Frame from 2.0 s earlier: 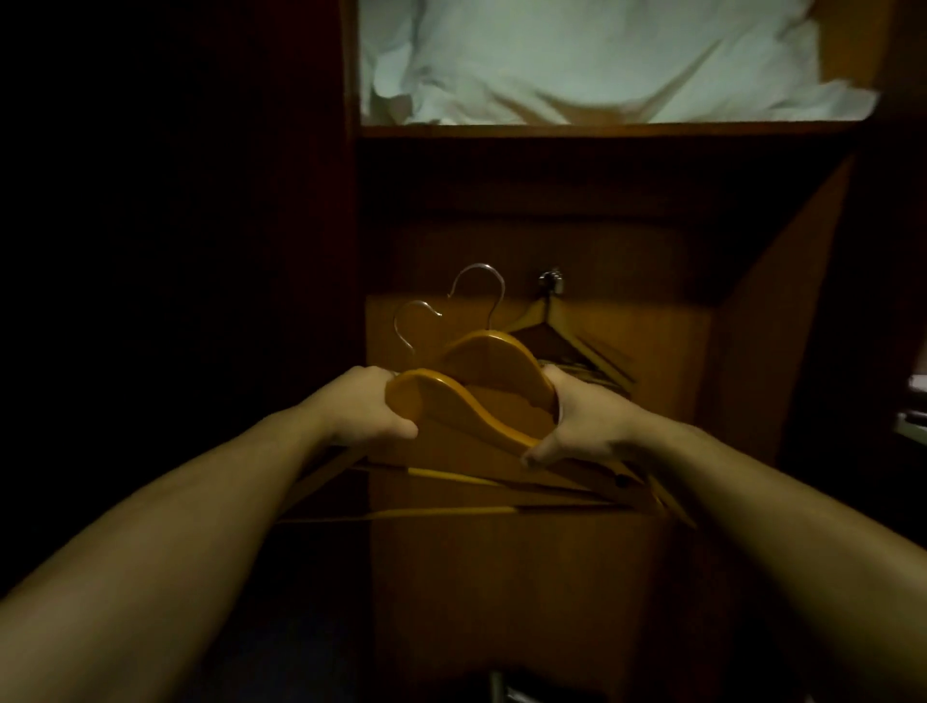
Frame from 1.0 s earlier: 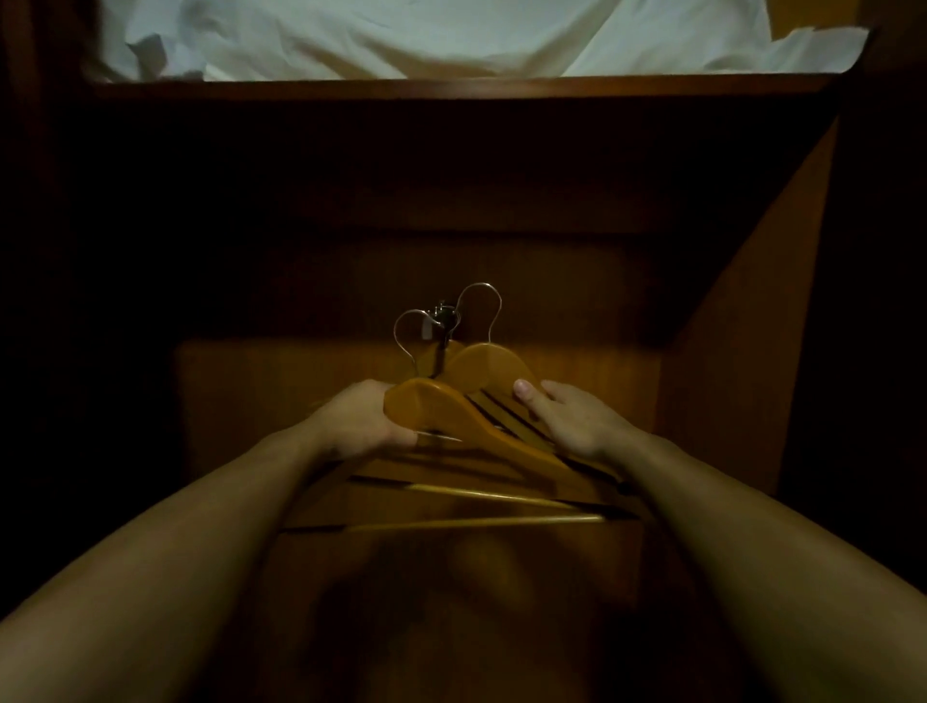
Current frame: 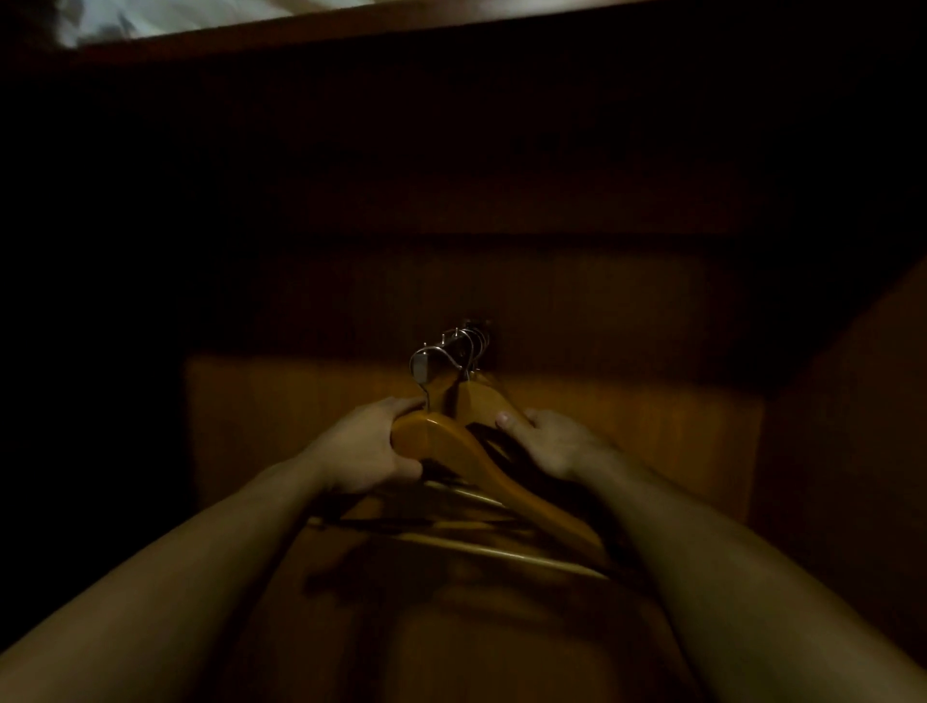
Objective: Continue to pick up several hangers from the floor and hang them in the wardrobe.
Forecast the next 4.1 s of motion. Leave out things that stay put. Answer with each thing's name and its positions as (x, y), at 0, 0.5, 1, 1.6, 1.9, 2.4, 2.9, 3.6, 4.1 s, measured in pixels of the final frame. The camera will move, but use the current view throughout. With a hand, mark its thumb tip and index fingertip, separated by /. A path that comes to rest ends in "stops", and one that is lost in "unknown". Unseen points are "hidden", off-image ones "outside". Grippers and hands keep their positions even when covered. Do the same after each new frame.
wide-shouldered wooden hanger: (487, 409) (479, 417) (466, 556) (466, 556) (466, 556) (466, 556) (466, 556) hidden hidden
slim notched wooden hanger: (439, 455) (434, 466) (395, 452) (449, 499) (539, 485) (808, 413) (665, 450) (485, 433) (458, 430)
left hand: (423, 468)/(428, 398) (422, 484)/(420, 464) (416, 456)/(406, 439) (425, 283)/(485, 316) (551, 266)/(587, 312) (766, 133)/(758, 227) (654, 270)/(643, 331) (450, 400)/(450, 420) (428, 406)/(421, 434)
right hand: (499, 408)/(515, 419) (500, 415)/(532, 425) (430, 374)/(445, 412) (493, 329)/(494, 425) (561, 329)/(514, 404) (712, 325)/(674, 319) (632, 365)/(624, 389) (492, 387)/(513, 406) (463, 397)/(492, 409)

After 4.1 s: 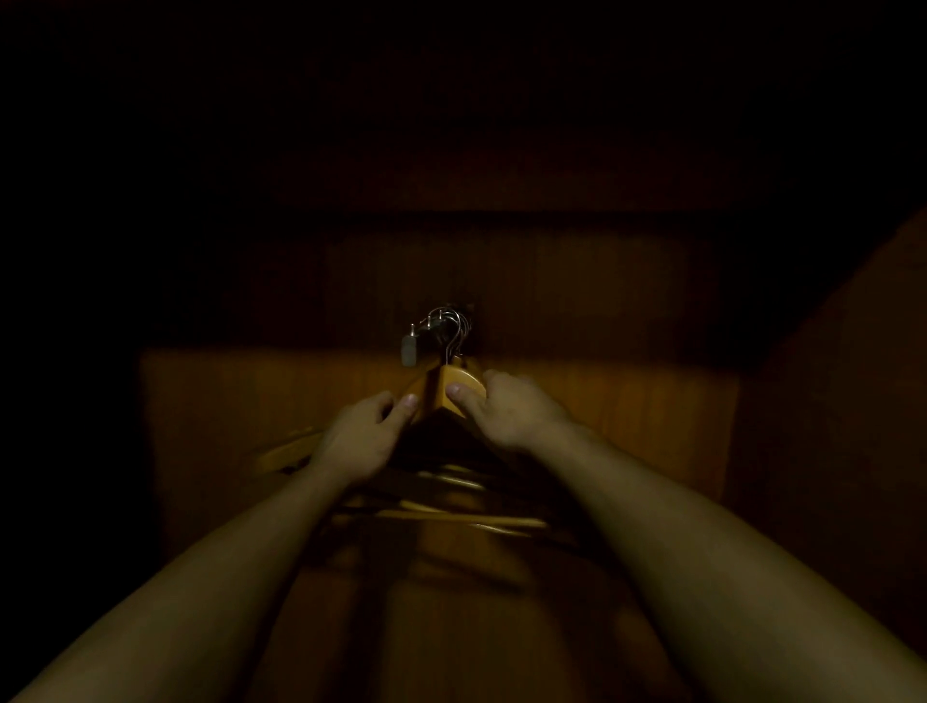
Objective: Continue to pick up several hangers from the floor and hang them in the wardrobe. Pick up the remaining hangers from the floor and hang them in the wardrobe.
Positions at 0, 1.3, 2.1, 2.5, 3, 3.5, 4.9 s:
slim notched wooden hanger: (449, 415) (422, 434) (456, 472) (456, 472) hidden hidden hidden
left hand: (412, 393)/(406, 422) (371, 440)/(339, 423) outside unknown
right hand: (449, 382)/(478, 394) (410, 452)/(451, 412) outside unknown

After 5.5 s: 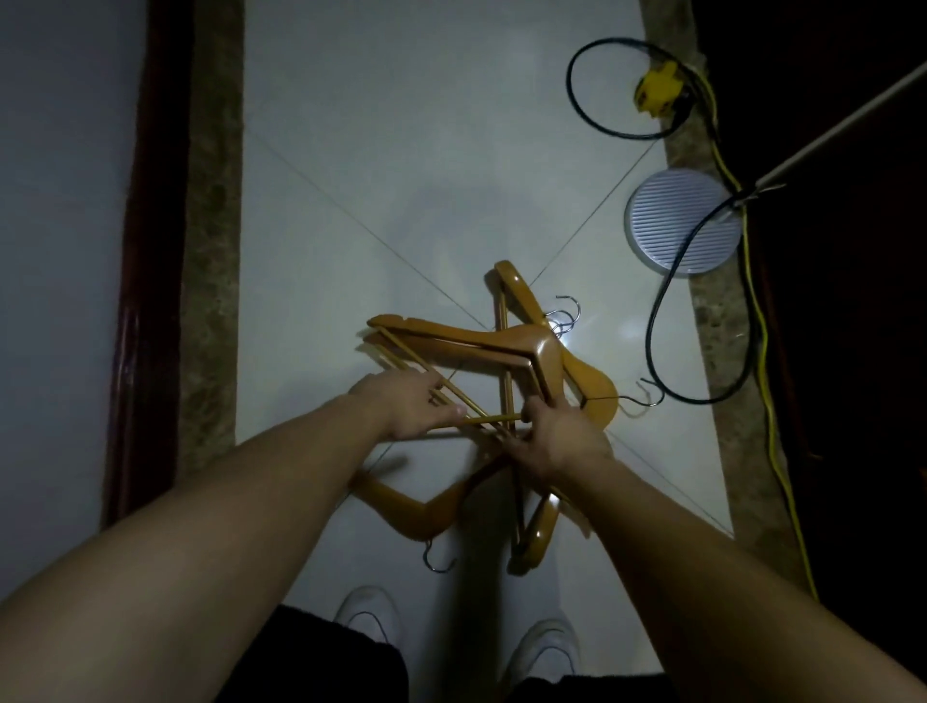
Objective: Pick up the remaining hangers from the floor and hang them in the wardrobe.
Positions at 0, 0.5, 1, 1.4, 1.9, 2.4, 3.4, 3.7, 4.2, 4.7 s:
slim notched wooden hanger: (423, 493) (422, 497) (410, 455) (443, 386) (475, 350) (523, 362) (540, 349) (629, 239) hidden hidden
slim notched wooden hanger: (519, 365) (524, 359) (523, 355) (532, 358) (525, 357) (533, 373) (557, 367) (683, 246) hidden hidden
left hand: (469, 408)/(439, 385) (456, 437)/(441, 441) (472, 382)/(443, 402) (416, 283)/(400, 324) (393, 325)/(410, 360) (478, 352)/(481, 295) (469, 335)/(499, 328) (506, 235)/(542, 239) unknown
right hand: (502, 436)/(520, 413) (520, 427)/(523, 417) (535, 343)/(548, 369) (568, 331)/(566, 344) (537, 319)/(514, 335) (529, 329)/(557, 335) (591, 323)/(548, 381) (775, 172)/(693, 277) unknown

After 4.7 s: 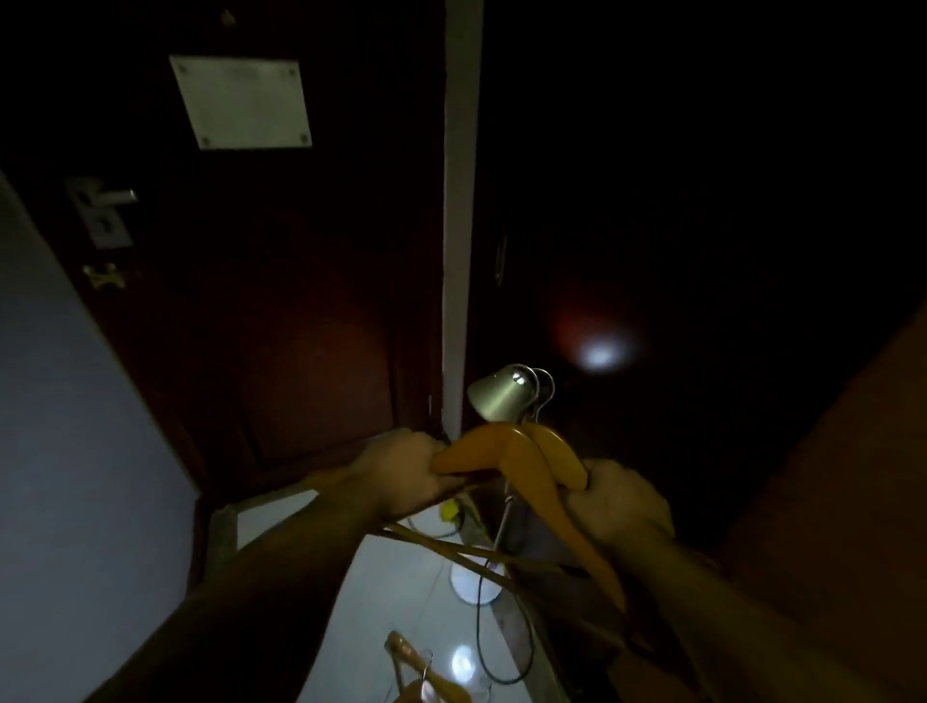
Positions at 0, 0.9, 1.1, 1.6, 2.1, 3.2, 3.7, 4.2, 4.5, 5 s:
slim notched wooden hanger: (495, 475) outside outside outside outside outside outside outside outside outside
slim notched wooden hanger: (545, 462) outside hidden hidden hidden outside hidden hidden hidden hidden
left hand: (476, 470)/(443, 488) outside outside outside outside outside outside outside outside outside
right hand: (559, 482)/(570, 497) outside unknown

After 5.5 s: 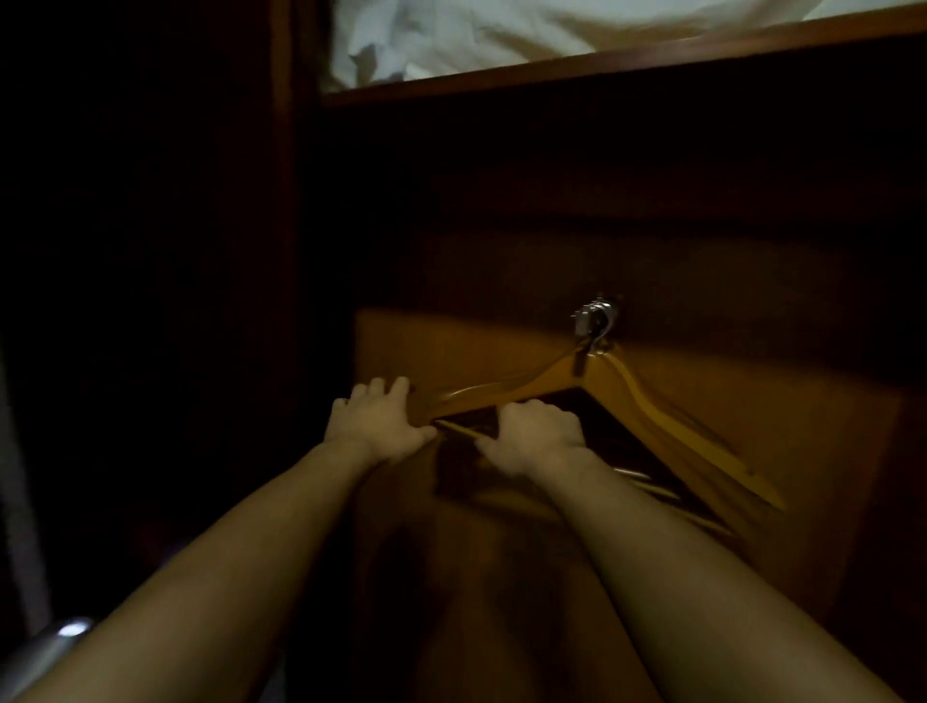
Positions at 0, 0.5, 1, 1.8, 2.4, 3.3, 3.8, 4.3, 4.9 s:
left hand: (438, 422)/(407, 376) (37, 490)/outside outside outside outside outside outside outside outside
right hand: (479, 431)/(505, 441) (92, 488)/(183, 459) outside outside outside outside outside outside outside

